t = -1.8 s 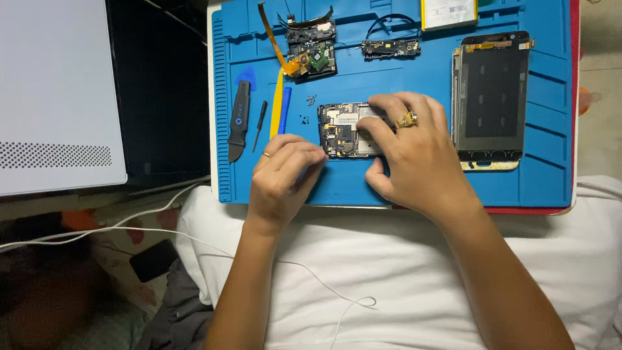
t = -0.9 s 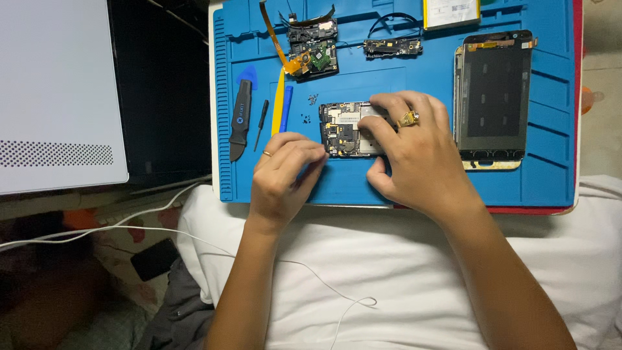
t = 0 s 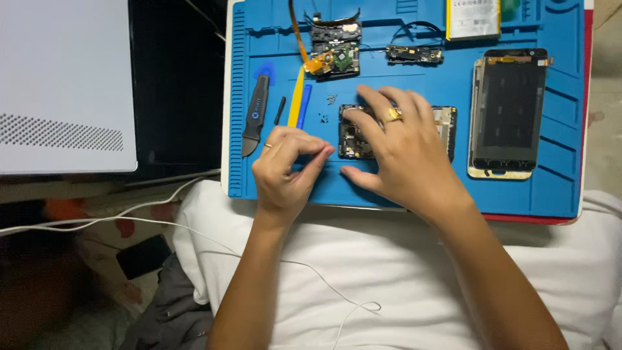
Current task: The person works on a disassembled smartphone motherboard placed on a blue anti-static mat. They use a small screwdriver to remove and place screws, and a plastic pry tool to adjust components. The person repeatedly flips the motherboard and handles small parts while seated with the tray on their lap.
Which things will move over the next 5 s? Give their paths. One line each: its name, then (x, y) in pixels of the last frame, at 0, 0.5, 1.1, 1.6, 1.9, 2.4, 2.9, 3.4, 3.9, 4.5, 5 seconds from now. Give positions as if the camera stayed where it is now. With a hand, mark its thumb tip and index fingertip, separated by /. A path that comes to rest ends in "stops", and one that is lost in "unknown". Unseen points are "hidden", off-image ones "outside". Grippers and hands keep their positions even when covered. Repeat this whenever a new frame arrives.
narrow black plastic phone cover strip: (344, 131) (339, 138) (333, 137) (337, 131) (350, 125) (396, 127) (393, 128) hidden hidden (417, 51) (417, 51)
left hand: (331, 145)/(322, 152) (317, 144)/(307, 150) (296, 136)/(289, 142) (289, 137)/(283, 138) (279, 153)/(292, 139) (298, 158)/(298, 134) (302, 137)/(312, 118) (375, 111)/(387, 109) (390, 39)/(394, 35) (337, 133)/(338, 129) (336, 130)/(336, 127)
right hand: (345, 166)/(347, 113) (341, 161)/(333, 119) (320, 157)/(328, 127) (345, 116)/(329, 114) (360, 117)/(350, 116) (423, 128)/(411, 136) (418, 127)/(412, 133) (468, 119)/(492, 95) (512, 117)/(520, 101) (376, 167)/(383, 118) (377, 157)/(362, 152)

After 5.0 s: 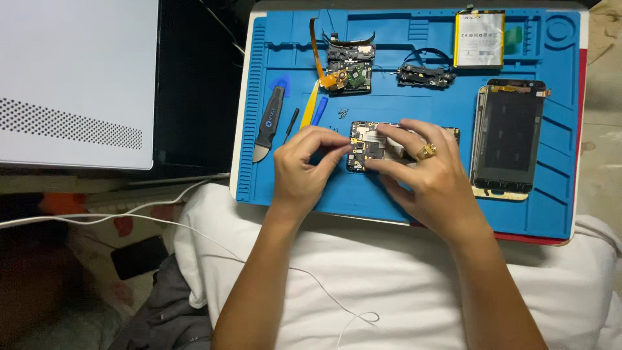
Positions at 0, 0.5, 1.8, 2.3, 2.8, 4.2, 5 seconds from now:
left hand: (348, 142)/(349, 139) (358, 156)/(358, 155) (359, 158)/(358, 155) (359, 160)/(357, 154) (357, 160)/(361, 157) (367, 162)/(358, 164) (362, 161)/(360, 161)

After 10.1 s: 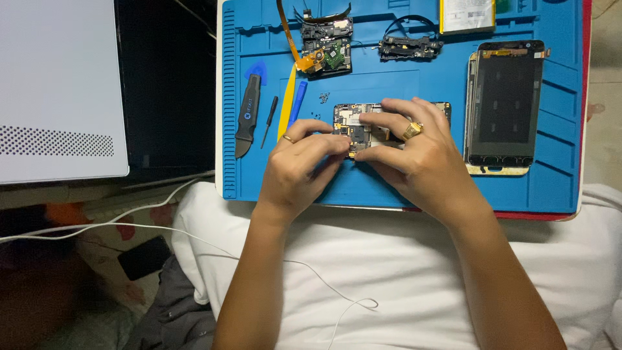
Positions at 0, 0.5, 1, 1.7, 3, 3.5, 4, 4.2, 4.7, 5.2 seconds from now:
left hand: (342, 150)/(345, 146) (341, 144)/(334, 145) (340, 144)/(340, 144) (344, 144)/(338, 145) (344, 144)/(339, 143) (317, 131)/(310, 132) (294, 127)/(284, 128) (292, 127)/(282, 126) (293, 126)/(282, 129) (286, 126)/(276, 127)
right hand: (366, 156)/(356, 156) (366, 156)/(357, 156) (367, 154)/(357, 156) (368, 155)/(357, 156) (371, 153)/(359, 156) (342, 140)/(358, 143) (345, 145)/(352, 144) (349, 139)/(358, 146) (333, 127)/(350, 130) (317, 113)/(318, 115)

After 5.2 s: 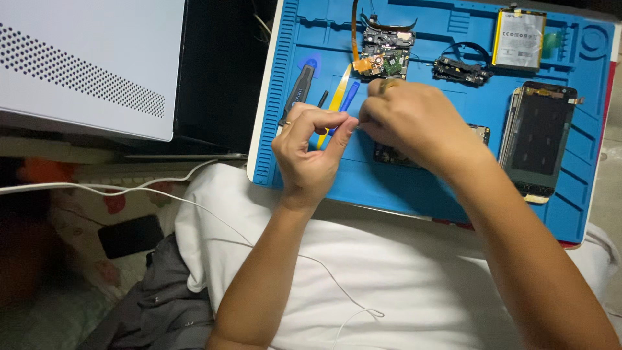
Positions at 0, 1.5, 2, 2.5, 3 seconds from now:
left hand: (356, 119)/(347, 119) (363, 140)/(356, 141) (397, 157)/(393, 152) (401, 152)/(397, 150) (398, 155)/(405, 152)
right hand: (369, 114)/(371, 116) (409, 153)/(421, 122) (416, 163)/(406, 148) (420, 157)/(406, 157) (418, 157)/(408, 157)

